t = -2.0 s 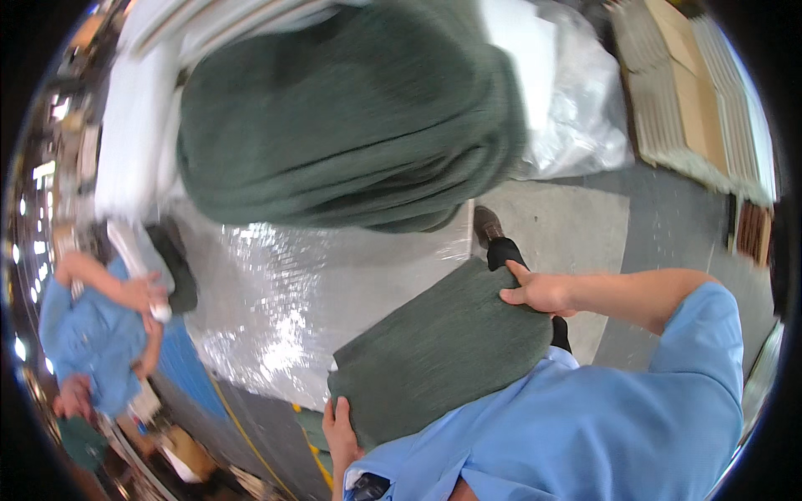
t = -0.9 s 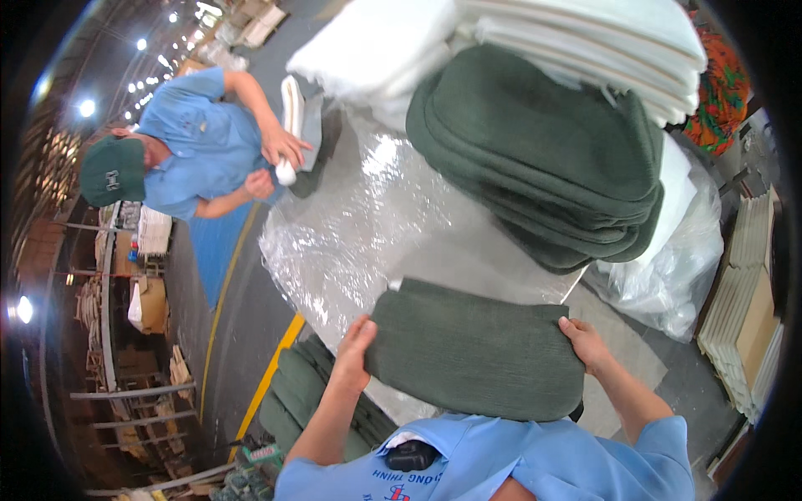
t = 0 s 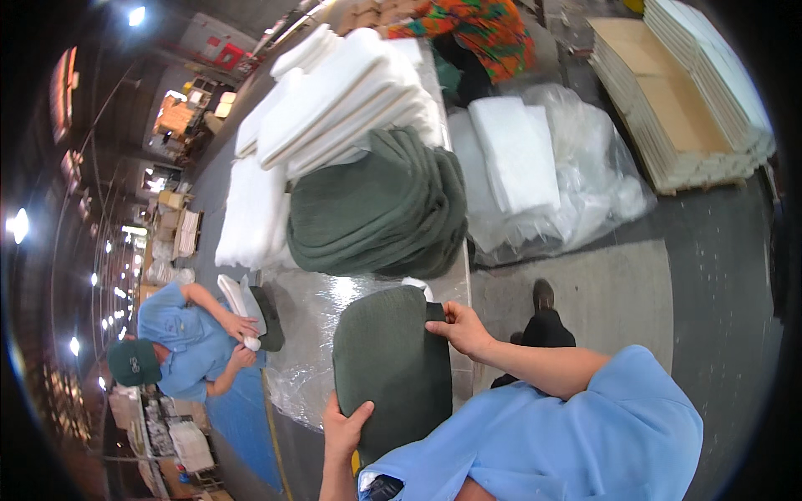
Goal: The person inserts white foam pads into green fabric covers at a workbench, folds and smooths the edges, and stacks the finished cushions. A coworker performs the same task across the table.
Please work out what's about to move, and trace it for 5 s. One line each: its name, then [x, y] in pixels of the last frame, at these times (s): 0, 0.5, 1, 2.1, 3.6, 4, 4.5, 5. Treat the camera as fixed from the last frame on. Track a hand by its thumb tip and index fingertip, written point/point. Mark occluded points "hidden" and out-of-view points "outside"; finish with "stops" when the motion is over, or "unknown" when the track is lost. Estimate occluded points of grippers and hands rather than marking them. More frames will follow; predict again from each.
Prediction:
green fabric cushion with white foam insert: [393, 369] [432, 371] [441, 370] [452, 373] [462, 372] [470, 374] [486, 377] [474, 391]
left hand: [372, 404]/[356, 385] [402, 349]/[401, 337] [477, 302]/[467, 306] [476, 318]/[475, 318] [496, 329]/[488, 328] [507, 320]/[498, 325] [499, 321]/[497, 323] [497, 334]/[495, 334]
right hand: [425, 325]/[433, 321] [461, 347]/[456, 342] [473, 332]/[464, 335] [482, 332]/[476, 335] [490, 335]/[488, 337] [502, 331]/[498, 334] [500, 334]/[496, 332] [501, 347]/[489, 349]

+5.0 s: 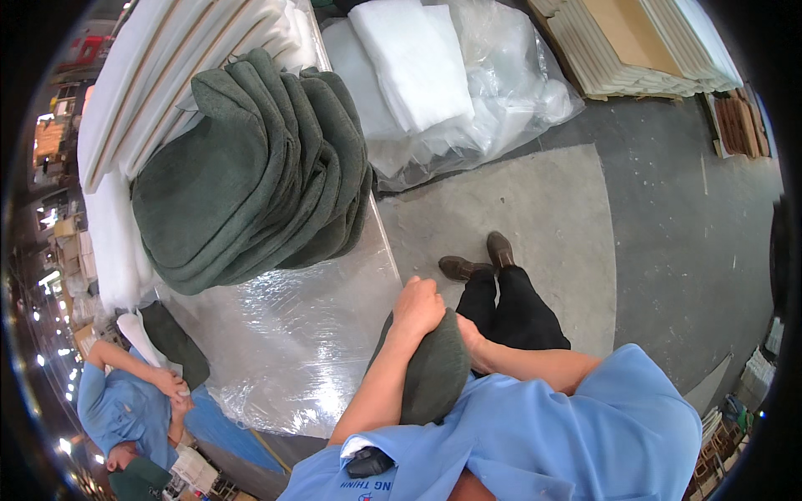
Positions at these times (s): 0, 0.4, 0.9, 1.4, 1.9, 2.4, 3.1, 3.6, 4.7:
green fabric cushion with white foam insert: [431, 368] [430, 374] [430, 371] [437, 372] [455, 372] [446, 370] [433, 374] [418, 371] [399, 351]
left hand: [437, 296]/[434, 295] [447, 302]/[444, 297] [448, 301]/[435, 291] [459, 297]/[451, 298] [455, 296]/[451, 297] [441, 299]/[437, 298] [425, 305]/[420, 310] [374, 342]/[368, 338] [347, 368]/[347, 368]

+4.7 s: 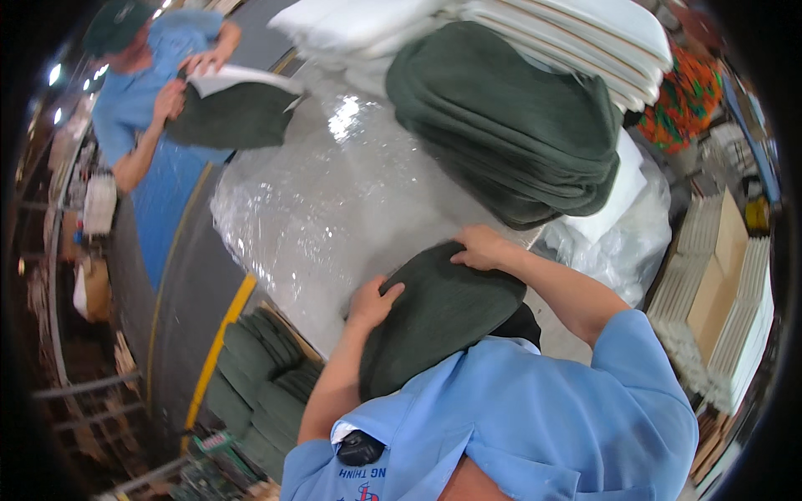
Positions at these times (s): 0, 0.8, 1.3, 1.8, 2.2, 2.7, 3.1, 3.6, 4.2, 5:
green fabric cushion with white foam insert: [436, 316] [442, 313] [436, 312] [436, 312] [430, 315] [394, 263] [346, 259] [421, 331] [445, 329] [450, 334]
left hand: [400, 286]/[391, 286] [377, 287]/[378, 302] [378, 302]/[371, 307] [373, 296]/[369, 303] [318, 353]/[335, 359] [341, 362]/[351, 334] [361, 350]/[381, 336] [389, 321]/[387, 329] [385, 313]/[386, 319] [378, 314]/[372, 320]
right hand: [451, 260]/[457, 248] [446, 231]/[447, 240] [437, 229]/[437, 236] [440, 231]/[442, 237] [514, 237]/[515, 222] [488, 212]/[475, 197] [420, 306]/[405, 263] [446, 354]/[407, 355] [420, 285]/[417, 274] [402, 283]/[406, 279]

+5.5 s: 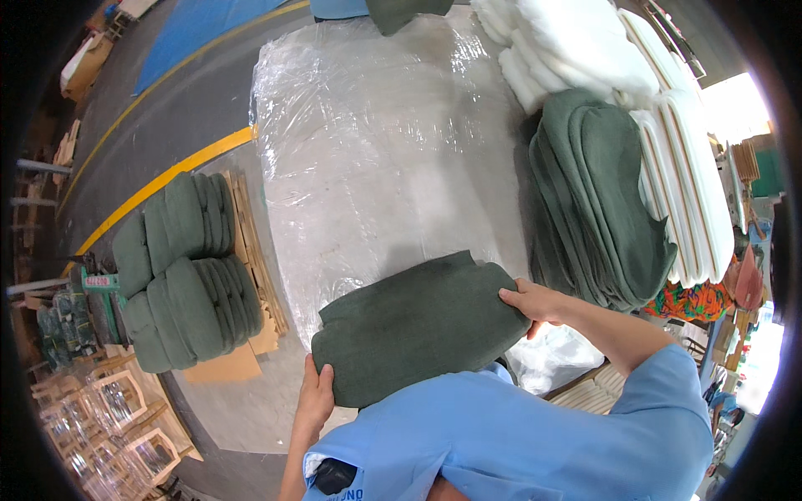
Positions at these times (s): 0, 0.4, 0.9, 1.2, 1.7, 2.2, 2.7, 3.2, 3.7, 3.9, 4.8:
green fabric cushion with white foam insert: [421, 329] [425, 334] [420, 339] [422, 341] [426, 253] [415, 256] [430, 253] [421, 249] [423, 248] [424, 242] [433, 242]
left hand: [325, 366]/[314, 356] [322, 346]/[322, 356] [321, 332]/[327, 349] [321, 329]/[329, 343] [266, 196]/[307, 203] [350, 120]/[392, 134] [356, 124]/[388, 125] [421, 54]/[451, 99] [441, 87]/[457, 132] [387, 89]/[419, 113] [413, 218]/[430, 228]
right hand: [500, 290]/[507, 301] [487, 272]/[505, 286] [491, 266]/[504, 278] [490, 264]/[499, 277] [557, 288]/[522, 282] [495, 286]/[481, 266] [396, 152]/[380, 125] [386, 141]/[381, 138] [401, 156]/[396, 156] [401, 154]/[399, 157] [426, 155]/[428, 153]

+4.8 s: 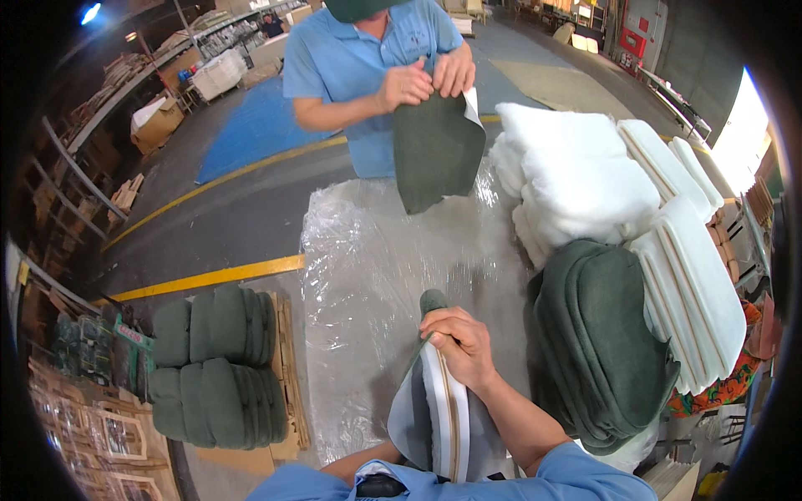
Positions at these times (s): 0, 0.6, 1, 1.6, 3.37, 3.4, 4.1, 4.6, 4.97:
green fabric cushion with white foam insert: [442, 395] [450, 394] [425, 416] [441, 416] [445, 437] [446, 438] [439, 417] [424, 414] [423, 409]
left hand: [430, 371]/[446, 379] [416, 398]/[424, 399] [377, 309]/[387, 315] [308, 368]/[323, 385] [488, 374]/[476, 344] [490, 374]/[482, 345] [502, 335]/[497, 337] [495, 344]/[471, 338] [481, 321]/[468, 321]
right hand: [427, 337]/[429, 335] [431, 322]/[428, 323] [429, 382]/[418, 369] [560, 404]/[524, 402] [498, 324]/[481, 352] [498, 323]/[481, 351] [513, 328]/[489, 330] [497, 322]/[476, 324] [489, 318]/[471, 318]

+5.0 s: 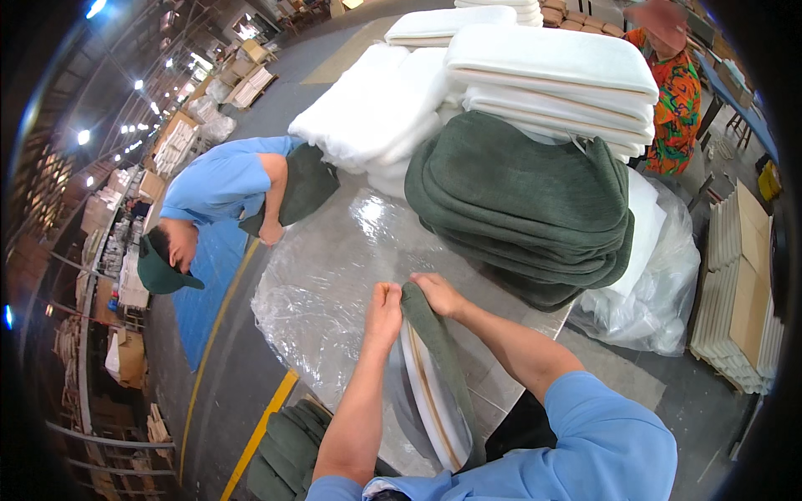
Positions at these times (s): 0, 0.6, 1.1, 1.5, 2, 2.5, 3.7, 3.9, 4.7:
green fabric cushion with white foam insert: [430, 380] [433, 381] [413, 398] [398, 413] [397, 446] [381, 406] [455, 392] [460, 393] [473, 390]
left hand: [398, 282]/[398, 289] [399, 284]/[404, 283] [345, 313]/[355, 308] [308, 345]/[319, 337] [298, 430]/[302, 424] [295, 439]/[312, 439] [469, 467]/[440, 434] [475, 464]/[442, 427] [417, 228]/[453, 227]
right hand: [412, 272]/[408, 282] [406, 284]/[404, 292] [415, 337]/[401, 343] [444, 399]/[445, 413] [459, 411]/[458, 423] [443, 324]/[435, 337] [434, 300]/[434, 295] [444, 308]/[443, 304] [435, 307]/[432, 303]

